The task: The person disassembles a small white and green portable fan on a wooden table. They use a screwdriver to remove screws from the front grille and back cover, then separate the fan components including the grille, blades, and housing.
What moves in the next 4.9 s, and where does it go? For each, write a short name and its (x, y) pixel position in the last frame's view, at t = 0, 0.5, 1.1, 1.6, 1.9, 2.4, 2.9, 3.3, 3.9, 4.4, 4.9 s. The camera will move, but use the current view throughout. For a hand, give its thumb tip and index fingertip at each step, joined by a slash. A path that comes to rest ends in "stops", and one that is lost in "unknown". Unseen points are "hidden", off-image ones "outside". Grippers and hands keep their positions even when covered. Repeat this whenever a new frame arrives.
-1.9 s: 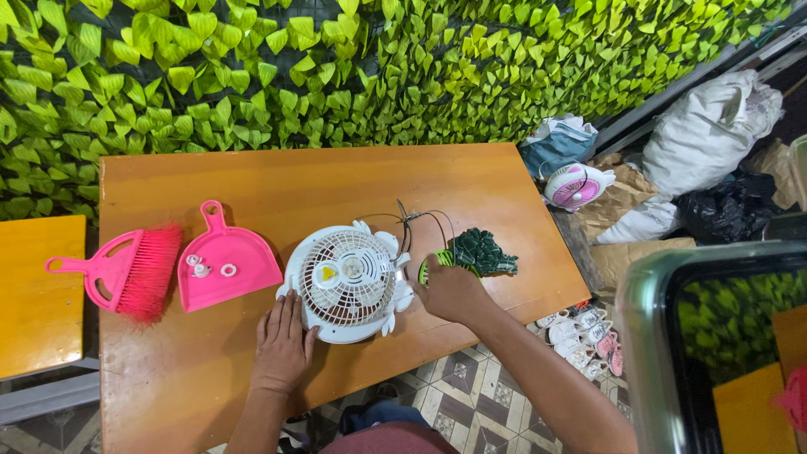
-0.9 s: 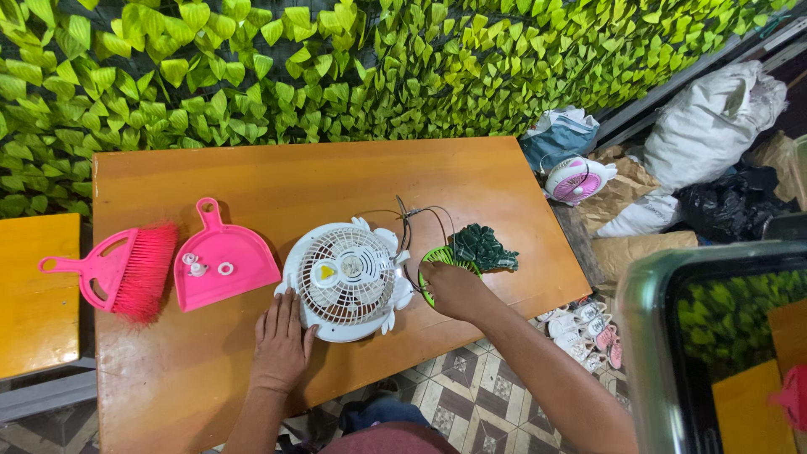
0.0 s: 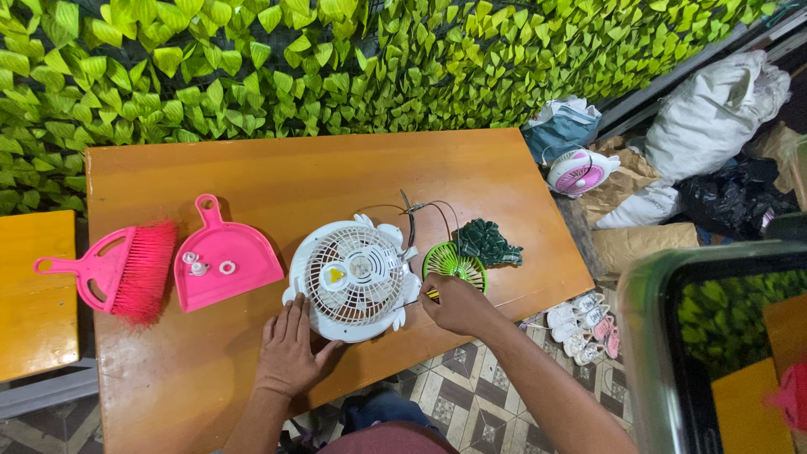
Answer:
yellow and black screwdriver: (432, 294) (416, 301) (409, 303) (413, 304) (409, 304) (411, 302) (409, 302) (411, 301) (410, 300) (414, 282) (420, 283)
left hand: (338, 342)/(302, 299) (339, 343)/(303, 300) (340, 342)/(304, 300) (341, 342)/(305, 299) (340, 343)/(304, 300) (340, 341)/(304, 299) (340, 340)/(305, 299) (340, 342)/(305, 299) (341, 342)/(304, 299) (357, 329)/(317, 294) (351, 328)/(321, 295)
right hand: (423, 299)/(427, 293) (412, 305)/(418, 299) (408, 306)/(420, 301) (413, 307)/(427, 308) (413, 312)/(418, 305) (414, 307)/(425, 300) (404, 304)/(425, 296) (426, 311)/(420, 296) (413, 307)/(417, 292) (415, 283)/(429, 276) (420, 280)/(437, 285)

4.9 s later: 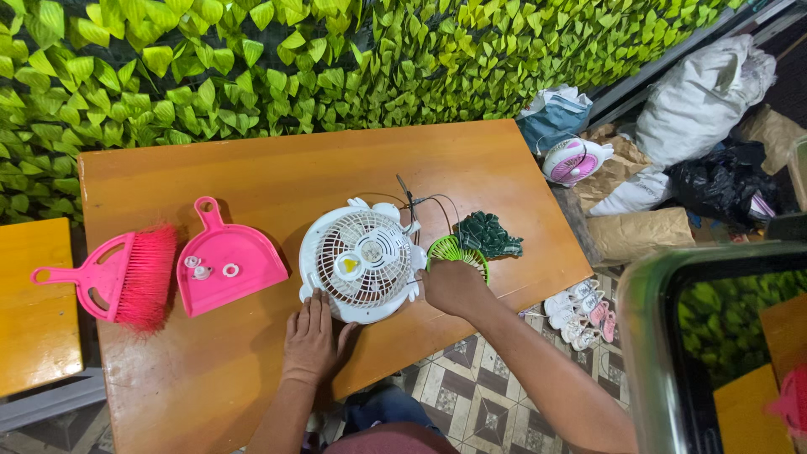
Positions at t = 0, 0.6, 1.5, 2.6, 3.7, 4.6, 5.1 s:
yellow and black screwdriver: (420, 277) (419, 279) (423, 276) (432, 276) (437, 288) (429, 292) (451, 320)
left hand: (352, 325)/(320, 293) (353, 324)/(320, 292) (263, 331)/(243, 310) (313, 287)/(312, 281) (317, 285)/(311, 268) (315, 286)/(311, 272) (315, 301)/(298, 280)
right hand: (420, 274)/(437, 279) (418, 275)/(439, 273) (417, 280)/(430, 269) (426, 281)/(438, 275) (443, 299)/(437, 282) (433, 297)/(424, 283) (442, 321)/(442, 315)

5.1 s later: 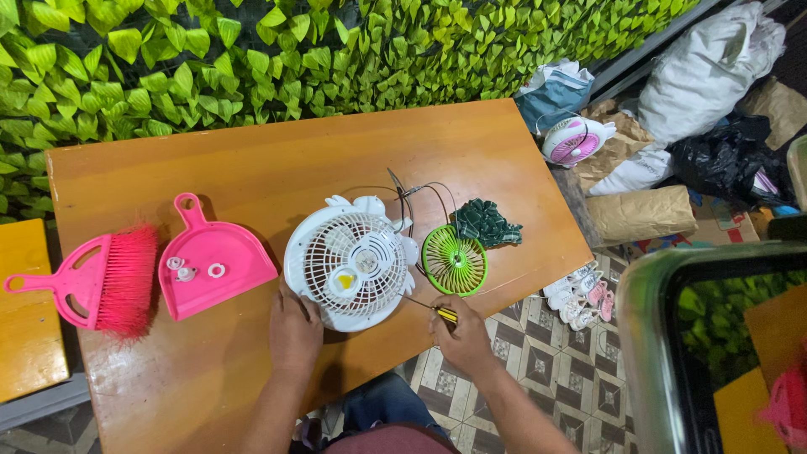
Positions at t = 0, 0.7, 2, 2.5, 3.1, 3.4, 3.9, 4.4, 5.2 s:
yellow and black screwdriver: (445, 314) (427, 347) (394, 357) (402, 354) (389, 343) (386, 329) (378, 325) (372, 318) (378, 323)
left hand: (305, 298)/(287, 276) (308, 314)/(285, 287) (309, 314)/(287, 289) (311, 314)/(285, 292) (309, 312)/(285, 288) (310, 306)/(286, 283) (306, 298)/(291, 281) (375, 340)/(370, 328) (373, 338)/(374, 325)
right hand: (437, 315)/(436, 309) (414, 348)/(416, 339) (385, 359)/(393, 347) (390, 356)/(399, 350) (382, 347)/(402, 347) (385, 337)/(394, 326) (389, 342)/(384, 324) (387, 335)/(380, 318) (402, 348)/(394, 327)

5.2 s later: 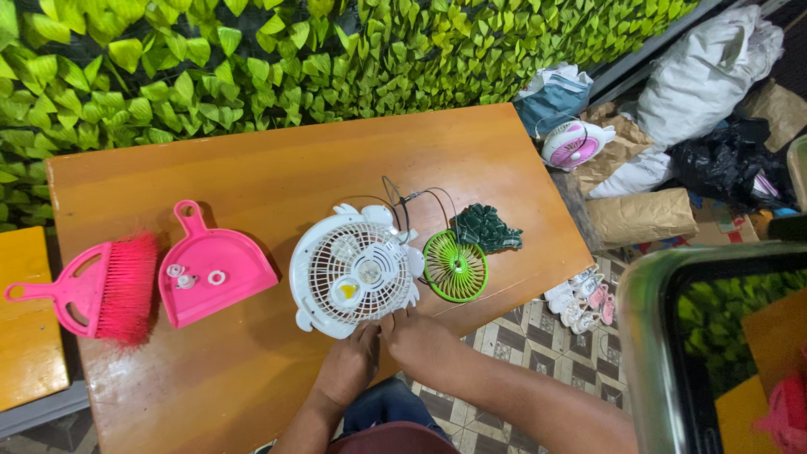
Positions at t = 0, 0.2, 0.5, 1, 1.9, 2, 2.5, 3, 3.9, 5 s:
left hand: (376, 342)/(377, 328) (378, 342)/(380, 326) (380, 341)/(382, 327) (381, 339)/(382, 326) (301, 308)/(291, 303) (304, 311)/(301, 309) (303, 315)/(301, 315) stops
right hand: (405, 352)/(397, 331) (398, 345)/(396, 327) (385, 342)/(399, 335) (393, 336)/(397, 325) (392, 341)/(402, 334) (402, 343)/(400, 328) (391, 337)/(398, 330) (397, 344)/(397, 323) (394, 343)/(383, 321) (383, 339)/(388, 319)

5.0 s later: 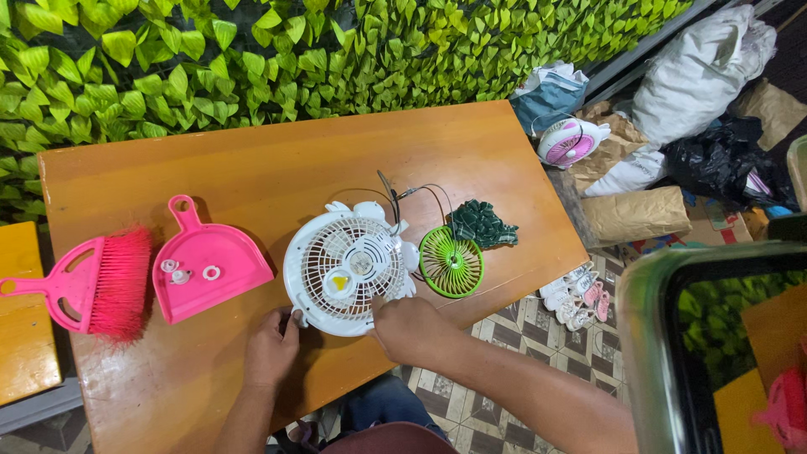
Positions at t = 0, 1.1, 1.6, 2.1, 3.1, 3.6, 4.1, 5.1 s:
white portable fan: (347, 271) (345, 274) (343, 274) (345, 275) (344, 260) (355, 255) stops
yellow and black screwdriver: (375, 327) (375, 330) (374, 330) (405, 295) (413, 233) (453, 276) (423, 296) (401, 287)
left hand: (297, 313)/(293, 315) (293, 319)/(290, 316) (293, 318)/(288, 314) (294, 318)/(289, 318) (355, 320)/(351, 322) (338, 304)/(330, 313) stops
right hand: (378, 335)/(384, 315) (382, 344)/(384, 318) (376, 337)/(376, 315) (403, 313)/(407, 303) (404, 236)/(406, 239) (442, 274)/(439, 278) (411, 295)/(412, 296) (395, 290)/(410, 291)

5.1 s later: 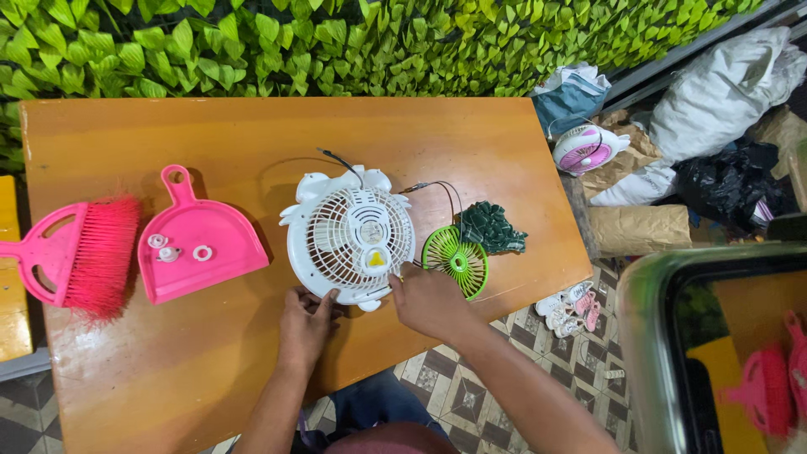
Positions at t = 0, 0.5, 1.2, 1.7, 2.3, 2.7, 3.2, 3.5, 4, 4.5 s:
yellow and black screwdriver: (398, 280) (381, 290) (385, 288) (392, 290) (407, 313) (400, 309) (398, 306) (397, 305) (394, 301) (385, 290)
left hand: (335, 293)/(318, 294) (360, 305)/(351, 289) (370, 302)/(372, 291) (309, 255)/(299, 263) (319, 267)/(308, 245) (318, 266)/(304, 243) (316, 268)/(305, 245) stops
right hand: (392, 282)/(407, 285) (399, 300)/(394, 285) (404, 312)/(403, 295) (408, 313)/(395, 305) (398, 314)/(413, 313) (409, 327)/(410, 316) (395, 311)/(411, 310) (386, 313)/(405, 302) (403, 319)/(390, 291) (383, 295)/(398, 284)

